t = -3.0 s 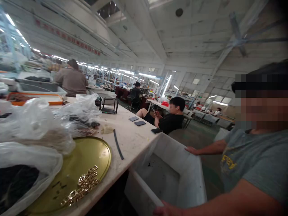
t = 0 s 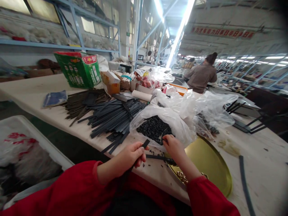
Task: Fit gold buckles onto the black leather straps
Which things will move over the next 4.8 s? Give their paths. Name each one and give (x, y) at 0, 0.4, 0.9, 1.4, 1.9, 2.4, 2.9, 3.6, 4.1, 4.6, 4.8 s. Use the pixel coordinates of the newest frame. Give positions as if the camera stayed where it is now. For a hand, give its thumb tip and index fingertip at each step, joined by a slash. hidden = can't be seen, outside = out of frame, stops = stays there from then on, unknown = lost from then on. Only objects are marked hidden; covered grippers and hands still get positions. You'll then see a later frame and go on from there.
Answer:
black leather strap: (137, 157) (138, 165) (141, 171) (154, 164) (140, 174) (145, 174) (145, 181) (145, 188) (157, 193) (156, 200) (155, 200)
small black keeper loop: hidden hidden (166, 138) (166, 163) (166, 169) (167, 173) (164, 179) (160, 183) (179, 187) (187, 192) (186, 192)
left hand: (146, 150)/(148, 150) (147, 155)/(152, 151) (152, 160)/(157, 156) (161, 164)/(161, 168) (161, 172)/(159, 178) (159, 170)/(159, 174) (158, 176)/(158, 182) (157, 188)/(156, 195) (150, 195)/(148, 204) (141, 194)/(146, 202) (140, 195)/(146, 205)
right hand: (164, 141)/(163, 141) (161, 140)/(160, 140) (167, 141)/(163, 139) (168, 169)/(167, 161) (166, 170)/(162, 178) (168, 172)/(162, 167) (164, 179)/(159, 173) (162, 185)/(161, 185) (178, 181)/(181, 191) (187, 189)/(193, 199) (186, 188)/(192, 200)

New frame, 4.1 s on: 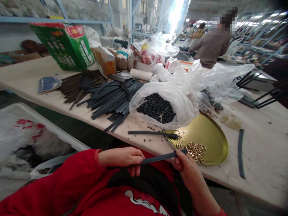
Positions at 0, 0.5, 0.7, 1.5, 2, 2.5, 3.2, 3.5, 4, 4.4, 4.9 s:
black leather strap: (155, 159) (155, 165) (154, 165) (151, 176) (157, 162) (158, 149) (163, 141) (159, 143) (139, 148) (162, 145) (159, 150)
gold buckle: hidden hidden hidden hidden hidden (192, 146) (177, 138) (169, 147) (163, 145) (166, 146) (169, 146)
small black keeper loop: (176, 154) (183, 158) (182, 157) (183, 158) hidden hidden hidden hidden hidden hidden hidden
left hand: (148, 160)/(147, 167) (140, 161)/(146, 166) (140, 161)/(145, 168) (140, 184)/(144, 187) (155, 166)/(157, 161) (159, 149)/(158, 154) (164, 144)/(163, 149) (165, 146)/(164, 149) (160, 147)/(161, 154) (159, 149)/(161, 153) (161, 152)/(158, 153)
right hand: (175, 150)/(177, 157) (183, 156)/(188, 163) (183, 155)/(187, 163) (183, 154)/(184, 161) (168, 153)/(168, 160) (189, 146)/(187, 146) (178, 140)/(178, 144) (167, 149)/(166, 149) (164, 146)/(164, 142) unknown

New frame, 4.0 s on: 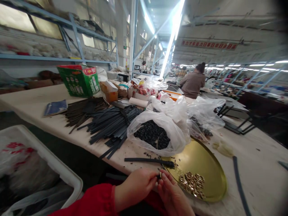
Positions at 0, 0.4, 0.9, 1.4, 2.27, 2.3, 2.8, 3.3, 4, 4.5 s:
black leather strap: (137, 178) (159, 175) (157, 181) (156, 185) (147, 189) (147, 189) (146, 159) (143, 157) (148, 161) (154, 176)
gold buckle: (161, 175) (163, 176) (166, 176) (165, 180) (154, 188) (153, 187) hidden hidden hidden hidden
small black keeper loop: hidden hidden hidden hidden hidden hidden hidden (155, 137) (154, 161) (158, 175)
left hand: (157, 177)/(159, 185) (157, 180)/(158, 184) (159, 183)/(156, 185) (156, 189)/(154, 189) (156, 193)/(152, 196) (156, 193)/(151, 196) (149, 162)/(150, 165) (146, 157)/(145, 160) (147, 162)/(150, 164) (151, 176)/(154, 177)

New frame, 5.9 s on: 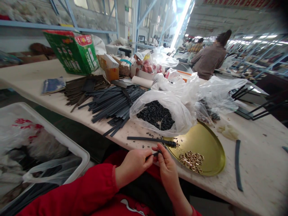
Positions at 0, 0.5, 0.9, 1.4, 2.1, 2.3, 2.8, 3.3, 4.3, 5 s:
black leather strap: (150, 157) (150, 157) (149, 155) (145, 157) (147, 170) (146, 173) (145, 180) (145, 193) (158, 138) (155, 132)
gold buckle: hidden hidden (153, 155) (155, 164) (162, 166) (160, 173) (162, 183) (159, 195) hidden (177, 137)
small black keeper loop: hidden hidden hidden hidden (150, 171) (150, 175) (150, 181) (147, 194) hidden hidden
small black keeper loop: (158, 153) (156, 154) (156, 154) (155, 162) (154, 171) (153, 176) (153, 182) (151, 194) hidden hidden
left hand: (152, 156)/(151, 160) (153, 157)/(152, 164) (152, 157)/(157, 152) (153, 161)/(150, 157) (151, 174)/(150, 170) (152, 177)/(151, 174) (149, 183)/(150, 182) (146, 200)/(140, 212) (157, 134)/(155, 134) (125, 111)/(124, 112)
right hand: (159, 154)/(157, 144) (157, 156)/(156, 153) (158, 153)/(157, 152) (158, 161)/(155, 159) (156, 167)/(159, 165) (154, 172)/(156, 174) (152, 180)/(153, 181) (151, 192)/(147, 188) (174, 137)/(174, 139) (168, 146)/(168, 139)

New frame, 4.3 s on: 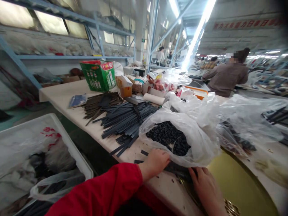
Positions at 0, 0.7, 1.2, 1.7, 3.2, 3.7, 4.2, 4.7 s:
black leather strap: hidden (126, 148) outside (151, 165) hidden (178, 174) (168, 185) (151, 208)
small black keeper loop: hidden hidden hidden hidden hidden hidden (184, 182) (175, 194)
left hand: (170, 161)/(167, 161) (135, 132)/(134, 132) unknown
right hand: (192, 169)/(192, 170) (185, 184)/(184, 173) outside/(173, 200) (180, 144)/(176, 141) (174, 145)/(174, 145) (186, 186)/(174, 170) (188, 186)/(184, 180) (178, 197)/(178, 190)

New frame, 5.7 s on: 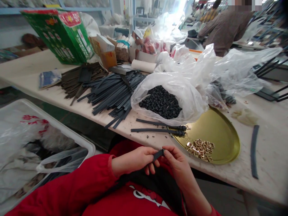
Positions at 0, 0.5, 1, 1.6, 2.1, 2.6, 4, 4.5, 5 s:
black leather strap: (153, 158) (137, 176) (127, 185) (134, 178) (143, 174) (143, 177) hidden hidden hidden
small black keeper loop: (163, 152) (159, 155) (167, 160) (173, 161) (185, 163) (185, 165) hidden hidden (166, 152)
black leather strap: hidden hidden hidden hidden hidden hidden hidden (114, 96) (126, 140)
left hand: (158, 159)/(164, 162) (159, 167)/(165, 159) (140, 166)/(144, 169) (133, 169)/(139, 170) (123, 177)/(132, 171) (121, 181)/(132, 175) (114, 101)/(118, 97) (115, 94)/(114, 93) (118, 137)/(118, 136)
right hand: (165, 151)/(164, 149) (161, 155)/(160, 153) (166, 158)/(166, 156) (172, 159)/(173, 156) (185, 162)/(186, 158) (184, 164)/(186, 160) unknown

